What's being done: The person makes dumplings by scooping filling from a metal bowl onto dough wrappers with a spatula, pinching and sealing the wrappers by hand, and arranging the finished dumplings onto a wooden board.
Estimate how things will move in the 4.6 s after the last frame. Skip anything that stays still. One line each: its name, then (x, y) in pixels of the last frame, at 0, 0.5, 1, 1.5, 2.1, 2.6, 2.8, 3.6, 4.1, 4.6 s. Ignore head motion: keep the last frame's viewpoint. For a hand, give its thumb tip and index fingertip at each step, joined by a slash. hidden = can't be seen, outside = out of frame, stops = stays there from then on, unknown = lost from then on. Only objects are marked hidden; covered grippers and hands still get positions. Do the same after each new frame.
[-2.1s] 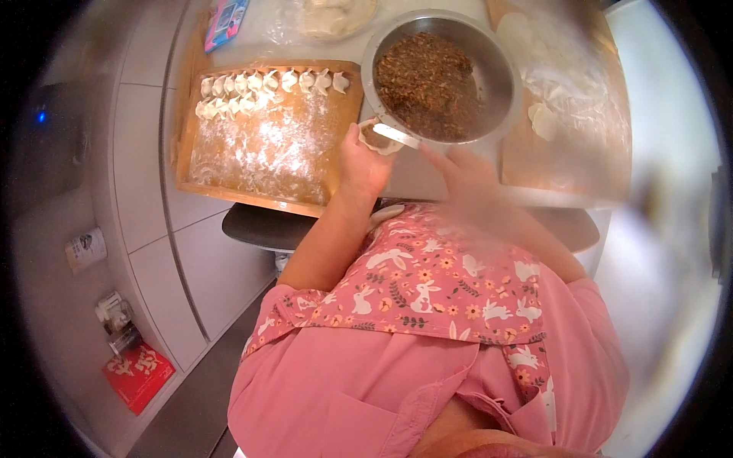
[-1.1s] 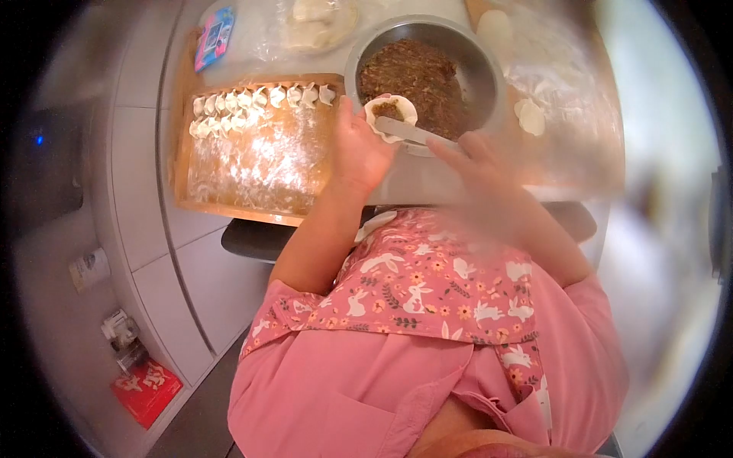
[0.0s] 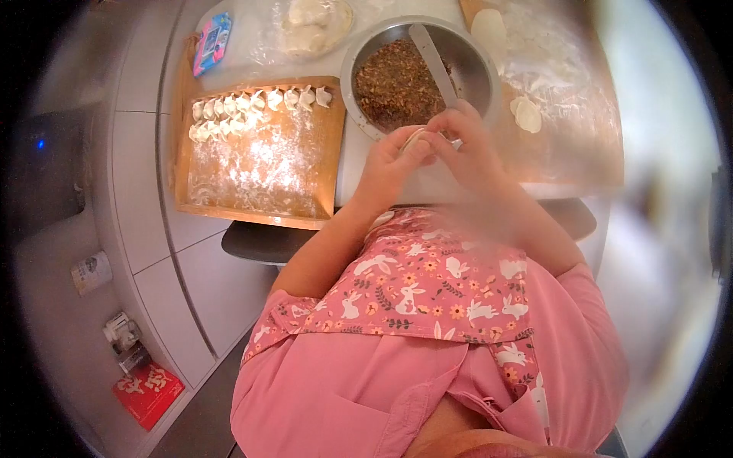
flat metal filling spatula: (435, 66) (411, 87) (390, 99) (394, 98) (372, 93) (432, 71) (437, 78) (565, 99) (562, 96) (526, 101)
white dumpling wrapper: (415, 142) (435, 157) (422, 155) (409, 169) (415, 171) (259, 133) (239, 127) (248, 125) stops
white dumpling wrapper: (528, 117) (528, 117) (528, 117) (528, 117) (528, 117) (528, 117) (528, 117) (528, 117) (524, 108) (471, 128)
left hand: (425, 141)/(435, 137) (416, 149)/(437, 149) (417, 154)/(436, 156) (412, 161)/(441, 148) (406, 163)/(437, 137) (260, 132)/(260, 131) (242, 126)/(238, 129) (249, 132)/(238, 128) (262, 128)/(253, 123) (449, 123)/(472, 130)
right hand: (429, 140)/(436, 133) (420, 185)/(422, 153) (418, 171)/(407, 154) (420, 166)/(398, 164) (403, 182)/(404, 171) (415, 137)/(416, 129) (440, 124)/(438, 124) (532, 118)/(534, 117) (526, 104)/(528, 109) (476, 143)/(479, 137)

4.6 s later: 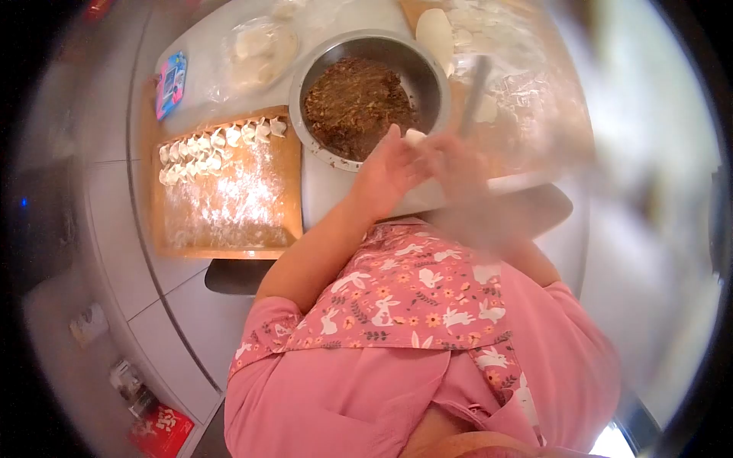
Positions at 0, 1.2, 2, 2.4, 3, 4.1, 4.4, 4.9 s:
flat metal filling spatula: (473, 100) (385, 146) (343, 169) (346, 180) (340, 185) (335, 132) (356, 108) (340, 110)
white dumpling wrapper: (417, 139) (337, 192) (329, 177) (318, 188) (303, 188) (332, 175) (334, 176) (355, 184)
left hand: (397, 137)/(421, 140) (325, 179)/(335, 169) (315, 165)/(331, 152) (299, 174)/(325, 158) (274, 180)/(299, 164) (314, 170)/(342, 151) (358, 170)/(364, 157) (356, 178)/(371, 179)
right hand: (426, 153)/(429, 145) (411, 157)/(400, 152) (390, 224)/(371, 170) (396, 198)/(365, 185) (394, 197)/(357, 192) (366, 183)/(356, 175) (364, 162)/(369, 156) (351, 194)/(361, 169)

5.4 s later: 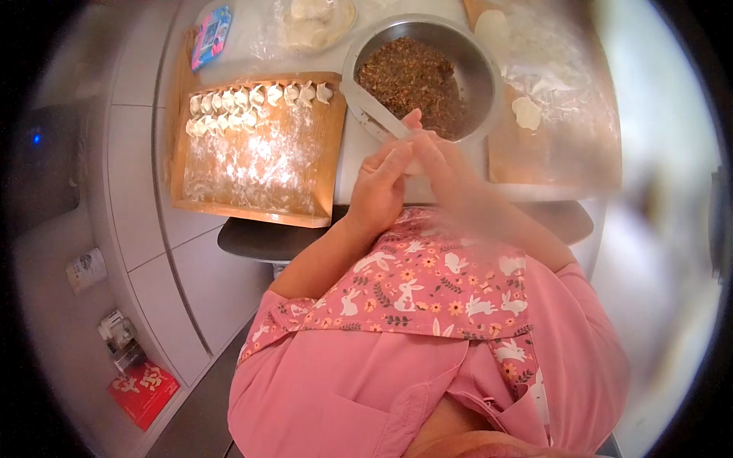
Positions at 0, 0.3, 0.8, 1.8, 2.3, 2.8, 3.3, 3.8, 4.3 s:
flat metal filling spatula: (377, 111) (371, 123) (376, 105) (432, 77) (531, 72) (557, 106) (554, 97) (433, 100) (420, 113)
white dumpling wrapper: (411, 161) (401, 160) (410, 181) (268, 129) (260, 118) stops
white dumpling wrapper: (526, 112) (526, 112) (526, 112) (526, 112) (526, 112) (526, 112) (534, 125) (413, 153) (359, 158)
left hand: (411, 158)/(429, 135) (405, 150)/(421, 132) (402, 153)/(430, 138) (274, 125)/(275, 126) (257, 121)/(255, 122) (256, 132)/(247, 131) (415, 121)/(431, 118) (415, 140)/(427, 137) (356, 151)/(358, 141)
right hand: (418, 155)/(399, 156) (413, 140)/(397, 166) (415, 161)/(397, 173) (423, 143)/(441, 139) (504, 103)/(501, 110) (526, 126)/(530, 124) (524, 117)/(529, 120) (458, 138)/(451, 111) (446, 124)/(429, 115)

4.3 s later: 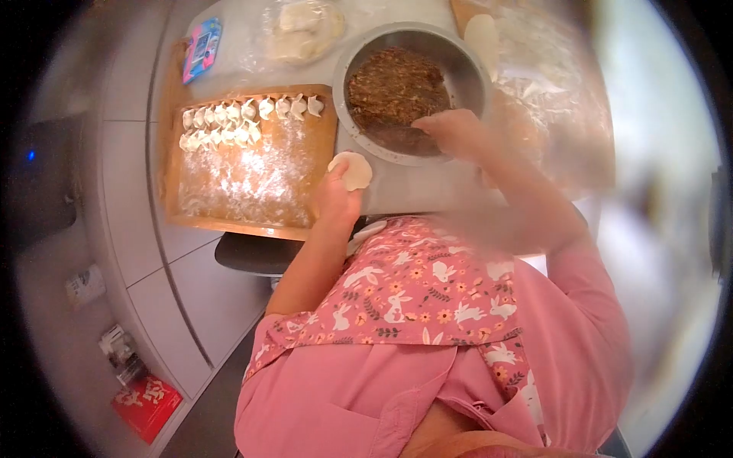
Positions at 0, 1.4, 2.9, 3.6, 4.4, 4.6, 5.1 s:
flat metal filling spatula: (410, 124) (371, 147) (360, 169) (377, 101) (352, 126) (345, 132) (359, 117)
white dumpling wrapper: (350, 171) (349, 143) (335, 159) (371, 160) (391, 173) (378, 181) (392, 204)
left hand: (347, 164)/(349, 154) (366, 145)/(353, 127) (307, 155)/(326, 144) (386, 167)/(390, 153) (384, 172)/(404, 167) (393, 180)/(398, 152) (382, 178)/(409, 156)
right hand: (436, 134)/(419, 125) (408, 185)/(385, 157) (409, 183)/(374, 171) (388, 169)/(394, 163) (380, 174)/(376, 174) (389, 162)/(377, 176) (396, 180)/(385, 190)

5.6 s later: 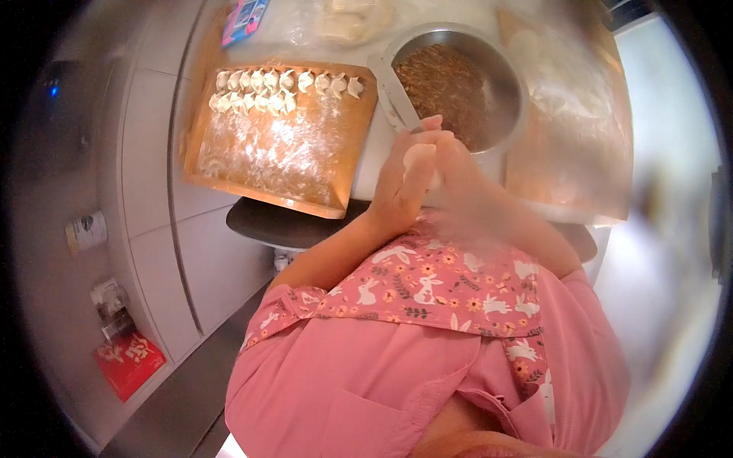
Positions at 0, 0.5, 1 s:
flat metal filling spatula: (395, 94) (456, 89) (487, 95)
white dumpling wrapper: (421, 163) (301, 118) (301, 102)
left hand: (435, 162)/(448, 146) (311, 119)/(309, 118) (301, 103)/(296, 104)
right hand: (432, 151)/(417, 164) (442, 152)/(448, 153) (473, 148)/(476, 160)

